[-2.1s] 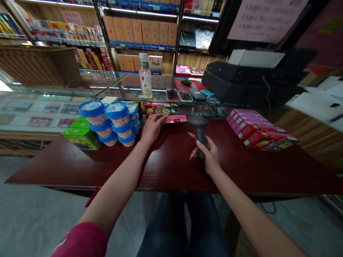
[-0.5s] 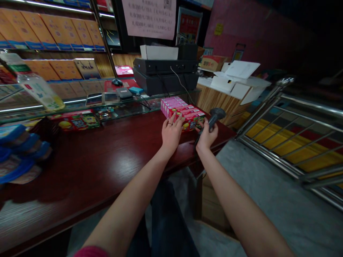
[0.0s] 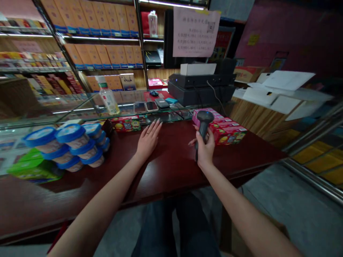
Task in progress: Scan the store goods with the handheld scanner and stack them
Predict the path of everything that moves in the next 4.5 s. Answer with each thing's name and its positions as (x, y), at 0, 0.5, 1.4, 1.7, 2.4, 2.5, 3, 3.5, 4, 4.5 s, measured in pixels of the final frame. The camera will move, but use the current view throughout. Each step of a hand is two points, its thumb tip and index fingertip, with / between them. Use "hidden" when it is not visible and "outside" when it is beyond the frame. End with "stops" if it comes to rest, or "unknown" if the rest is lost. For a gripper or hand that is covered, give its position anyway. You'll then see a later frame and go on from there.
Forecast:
handheld barcode scanner: (203, 127) (148, 133) (155, 132) (157, 133) (157, 134) (162, 132) (243, 148) (271, 146) (246, 138) (154, 158)
red snack box: (128, 124) (128, 124) (138, 124) (139, 128) (138, 127) (140, 128) (202, 149) (235, 145) (230, 142) (237, 142)
left hand: (156, 138)/(162, 123) (127, 133)/(116, 119) (132, 132)/(127, 122) (131, 136)/(128, 126) (129, 134)/(126, 123) (131, 134)/(127, 121) (190, 159)/(197, 147) (225, 149)/(233, 139) (217, 149)/(225, 133) (73, 151)/(67, 127)
right hand: (197, 131)/(202, 125) (145, 144)/(146, 135) (153, 139)/(151, 136) (155, 137)/(155, 137) (153, 140)/(154, 137) (157, 139)/(161, 136) (233, 151)/(235, 152) (256, 149)/(262, 147) (234, 143)/(240, 143) (153, 164)/(150, 159)

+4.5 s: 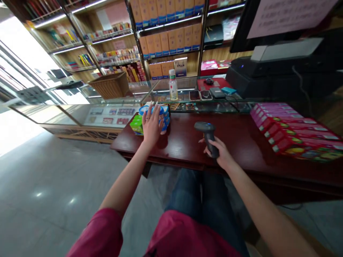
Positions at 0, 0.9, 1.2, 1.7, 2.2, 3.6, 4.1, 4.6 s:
handheld barcode scanner: (209, 137) (223, 137) (216, 137) (221, 136) (262, 137) (220, 131) (199, 136) (202, 138)
round cup with blue lid: (158, 112) (188, 125) (191, 129) (192, 128) (227, 128) (247, 111) stops
round cup with blue lid: (161, 121) (161, 121) (161, 121) (161, 121) (161, 121) (161, 121) (161, 120) (181, 128)
left hand: (162, 121)/(162, 107) (185, 126)/(186, 119) (189, 131)/(190, 124) (192, 131)/(193, 125) (226, 131)/(232, 127) (180, 123)/(184, 112) (159, 124)/(161, 118) (178, 130)/(177, 125)
right hand: (208, 140)/(205, 137) (218, 142)/(216, 137) (212, 143)/(212, 140) (217, 142)/(216, 141) (253, 142)/(253, 136) (220, 139)/(213, 132) (202, 142)/(194, 139) (203, 144)/(198, 140)

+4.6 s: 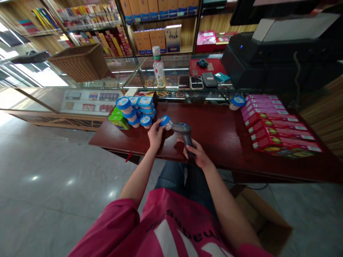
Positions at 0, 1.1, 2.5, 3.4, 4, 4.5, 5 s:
handheld barcode scanner: (186, 137) (251, 132) (250, 131) (175, 135) (175, 138) (175, 137) (209, 127)
round cup with blue lid: (166, 123) (231, 104) (243, 95) stops
round cup with blue lid: (146, 121) (146, 121) (146, 121) (146, 121) (154, 125) (156, 127) (177, 118)
left hand: (163, 125)/(162, 120) (226, 106)/(233, 100) (241, 98)/(249, 92) (148, 124)/(146, 114) (151, 128)/(150, 121) (152, 128)/(152, 122) (172, 120)/(175, 112)
right hand: (186, 145)/(182, 139) (246, 136)/(243, 130) (246, 135)/(244, 129) (177, 140)/(172, 136) (176, 144)/(171, 139) (176, 143)/(173, 138) (205, 136)/(205, 127)

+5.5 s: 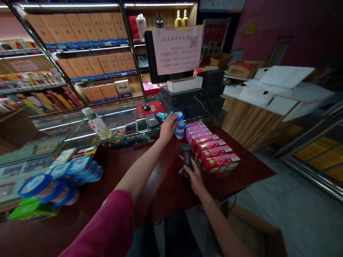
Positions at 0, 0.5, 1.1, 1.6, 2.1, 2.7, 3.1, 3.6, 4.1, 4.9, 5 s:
handheld barcode scanner: (186, 158) (187, 157) (136, 192) (116, 202) (118, 203) (121, 200) (165, 173) (193, 167) (193, 166) (104, 204) (106, 202)
round cup with blue lid: (38, 187) (38, 187) (35, 186) (41, 182) (100, 193) (101, 194) (130, 179) (182, 147) (185, 141) stops
left hand: (176, 122)/(180, 115) (179, 123)/(184, 115) (64, 191)/(50, 177) (33, 197)/(40, 183) (92, 202)/(91, 192) (94, 203)/(93, 193) (127, 189)/(130, 179) (180, 153)/(186, 146) (179, 149)/(186, 138) (57, 203)/(52, 188) (53, 201)/(57, 187)
right hand: (183, 164)/(184, 155) (183, 165)/(185, 154) (138, 207)/(133, 195) (118, 214)/(113, 206) (118, 218)/(115, 211) (119, 217)/(118, 205) (164, 184)/(160, 175) (188, 176)/(190, 164) (188, 176)/(189, 164) (105, 219)/(101, 207) (106, 219)/(102, 206)

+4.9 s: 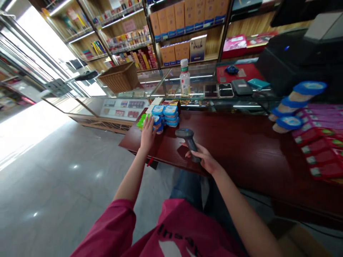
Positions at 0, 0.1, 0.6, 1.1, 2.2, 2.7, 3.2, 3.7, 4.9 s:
handheld barcode scanner: (189, 142) (190, 142) (193, 143) (193, 143) (298, 152) (300, 152) (281, 150) (200, 146) (207, 145)
round cup with blue lid: (155, 122) (155, 121) (174, 133) (174, 132) (303, 113) (300, 116) stops
round cup with blue lid: (159, 129) (159, 129) (159, 129) (159, 129) (159, 129) (159, 129) (159, 129) (160, 127) (178, 133)
left hand: (157, 127)/(156, 117) (156, 125)/(158, 118) (170, 134)/(170, 129) (170, 135)/(170, 129) (295, 114)/(313, 109) (295, 117)/(311, 114) (233, 124)/(244, 111) (160, 132)/(162, 124) (174, 136)/(175, 129)
right hand: (191, 152)/(186, 143) (191, 152)/(186, 143) (197, 144)/(188, 146) (195, 147)/(190, 146) (284, 157)/(285, 148) (289, 157)/(287, 150) (271, 160)/(269, 149) (201, 156)/(195, 149) (205, 155)/(202, 148)

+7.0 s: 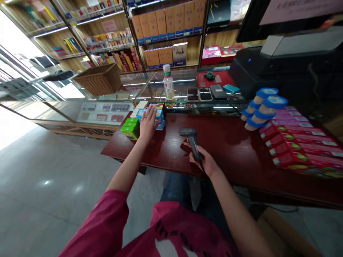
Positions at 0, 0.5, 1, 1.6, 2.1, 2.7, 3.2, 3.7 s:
handheld barcode scanner: (192, 141) (196, 141) (201, 142) (198, 143) (197, 143) (275, 150) (279, 153) (220, 140)
square tub with blue lid: (158, 114) (164, 119) (171, 135) (176, 134) (175, 134) (242, 134) (266, 132) (266, 133)
left hand: (158, 120)/(159, 109) (160, 122)/(160, 117) (167, 142)/(171, 136) (174, 138)/(174, 131) (173, 138)/(172, 131) (231, 141)/(240, 137) (253, 141)/(269, 136) (177, 129)/(180, 115)
right hand: (197, 146)/(188, 143) (201, 144)/(194, 148) (204, 143)/(196, 144) (203, 146)/(198, 154) (202, 147)/(198, 154) (258, 157)/(264, 156) (261, 158)/(272, 156) (224, 146)/(218, 147)

